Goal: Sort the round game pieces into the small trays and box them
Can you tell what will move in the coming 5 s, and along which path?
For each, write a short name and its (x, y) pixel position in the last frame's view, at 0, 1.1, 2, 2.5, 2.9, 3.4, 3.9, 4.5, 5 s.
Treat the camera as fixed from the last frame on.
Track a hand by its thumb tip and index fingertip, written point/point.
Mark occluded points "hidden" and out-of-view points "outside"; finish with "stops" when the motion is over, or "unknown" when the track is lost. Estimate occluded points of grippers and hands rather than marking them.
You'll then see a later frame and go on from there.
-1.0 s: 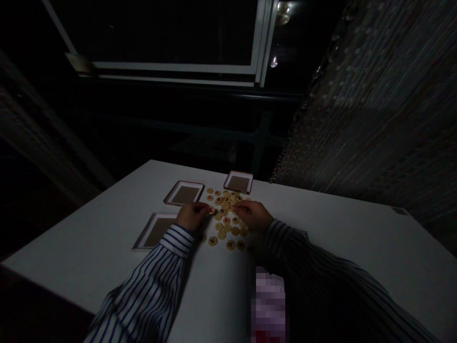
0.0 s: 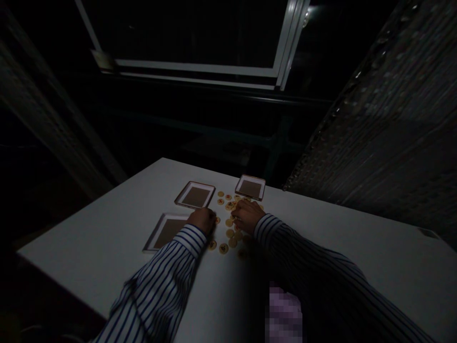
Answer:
left hand: (215, 217)/(214, 220) (208, 214)/(211, 212) (209, 212)/(211, 210) (219, 211)/(221, 209) (223, 210)/(224, 209) (229, 214)/(229, 211) (235, 214)/(234, 209) stops
right hand: (235, 222)/(234, 217) (230, 206)/(230, 204) (242, 197)/(240, 197) (247, 202)/(245, 198) (249, 200)/(248, 199) (269, 210)/(269, 209) (262, 211)/(261, 209) (260, 210)/(260, 208) (270, 221)/(270, 221)

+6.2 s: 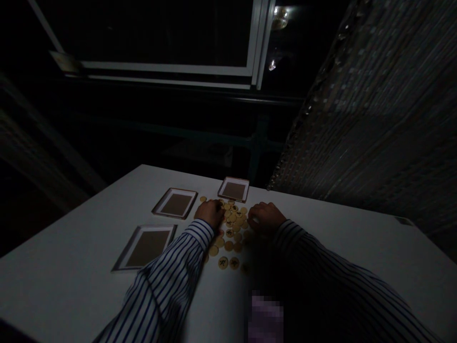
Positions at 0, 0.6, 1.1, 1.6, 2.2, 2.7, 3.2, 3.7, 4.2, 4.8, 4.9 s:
round wooden piece with red character: hidden hidden hidden (227, 213) (218, 223) (202, 235) hidden hidden hidden hidden hidden
left hand: (223, 209)/(221, 205) (191, 221)/(192, 220) (189, 226)/(190, 226) (193, 221)/(193, 224) (215, 222)/(213, 217) (201, 232)/(201, 232) (201, 236)/(203, 235) (202, 237)/(205, 232) (201, 231)/(203, 228) (212, 232)/(212, 226) (212, 239)/(213, 233)
right hand: (250, 220)/(251, 219) (241, 221)/(242, 221) (229, 217)/(230, 213) (226, 217)/(227, 212) (219, 217)/(218, 224) (219, 217)/(219, 221) (229, 212)/(226, 214) (223, 215)/(222, 213) (218, 218)/(219, 215) (211, 226)/(213, 228) (214, 227)/(216, 229)

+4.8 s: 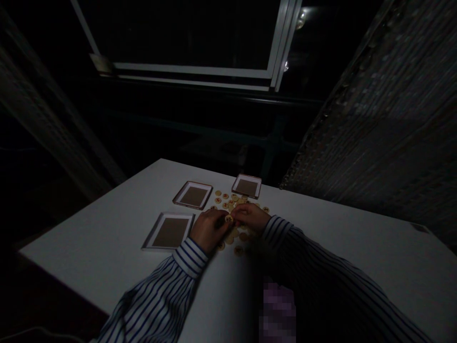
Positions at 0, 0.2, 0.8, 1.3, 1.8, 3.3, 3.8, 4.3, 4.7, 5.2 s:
round wooden piece with black character: (229, 220) (229, 224) (229, 257) stops
round wooden piece with black character: hidden hidden hidden hidden hidden hidden hidden (243, 243) (239, 257) (238, 266)
left hand: (231, 221)/(230, 216) (231, 228)/(231, 223) (230, 259)/(225, 256) (232, 257)/(230, 249) (228, 224)/(231, 219) (233, 208)/(234, 208) (231, 222)/(232, 222) (242, 248)/(243, 236) (242, 263)/(243, 252) (239, 278)/(244, 258)
right hand: (230, 216)/(231, 218) (232, 217)/(234, 219) (255, 210)/(253, 212) (251, 214)/(248, 210) (245, 212)/(244, 209) (254, 231)/(248, 227) (245, 255)/(245, 246) (244, 240)/(243, 242) (248, 243)/(248, 250) (260, 224)/(256, 224)

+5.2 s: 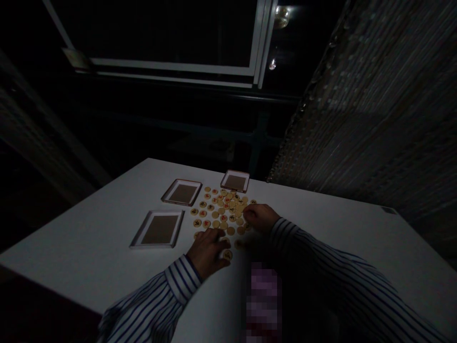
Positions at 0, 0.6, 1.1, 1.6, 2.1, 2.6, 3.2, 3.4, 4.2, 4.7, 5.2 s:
round wooden piece with red character: hidden hidden (228, 204) (244, 217) (273, 221) (273, 228) hidden hidden hidden hidden hidden
left hand: (228, 266)/(232, 247) (211, 217)/(212, 211) (213, 212)/(214, 207) (244, 216)/(243, 215) (274, 220)/(272, 219) (269, 225)/(269, 225) (254, 224)/(252, 221) (254, 225)/(251, 222) (228, 211)/(227, 209) (227, 207)/(228, 205) (244, 204)/(243, 203)
right hand: (246, 215)/(244, 215) (228, 209)/(227, 205) (227, 208)/(227, 202) (245, 222)/(242, 213) (275, 225)/(271, 218) (275, 231)/(271, 227) (272, 235)/(275, 237) (273, 237)/(275, 237) (258, 217)/(256, 213) (241, 211)/(242, 207) (246, 202)/(244, 205)

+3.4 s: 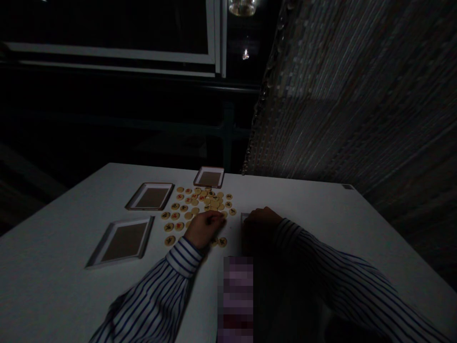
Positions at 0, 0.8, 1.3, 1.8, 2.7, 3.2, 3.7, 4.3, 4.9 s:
round wooden piece with black character: hidden hidden (217, 203) (217, 201) (232, 188) (233, 188) hidden hidden (232, 190)
round wooden piece with dark character: hidden hidden hidden hidden hidden hidden (208, 192) (205, 195) (220, 198)
round wooden piece with black character: hidden hidden hidden hidden hidden hidden hidden (223, 196) (241, 201)
left hand: (225, 219)/(224, 217) (198, 209)/(199, 207) (197, 205)/(200, 204) (215, 200)/(215, 199) (206, 195)/(207, 193) (210, 197)/(213, 191) (207, 195)/(210, 189) (205, 197)/(209, 193) (221, 200)/(223, 195)
right hand: (247, 228)/(250, 227) (231, 211)/(230, 207) (215, 207)/(217, 203) (218, 197)/(217, 201) (232, 190)/(232, 188) (232, 191)/(230, 187) (220, 197)/(218, 194) (222, 198)/(220, 195) (241, 203)/(240, 201)

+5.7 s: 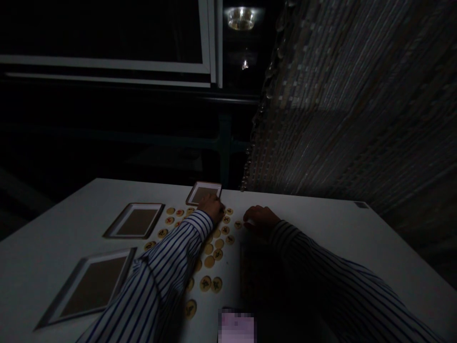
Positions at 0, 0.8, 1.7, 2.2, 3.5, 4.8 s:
round wooden piece with red character: hidden (202, 216) (204, 216) (206, 224) (249, 244) hidden
left hand: (224, 215)/(225, 210) (182, 217)/(185, 213) (184, 217)/(188, 213) (203, 223)/(207, 222) (234, 240)/(234, 233) (226, 252)/(227, 245)
right hand: (247, 226)/(245, 220) (202, 218)/(205, 214) (203, 218)/(204, 213) (206, 227)/(208, 215) (249, 249)/(248, 245) (248, 254)/(253, 256)

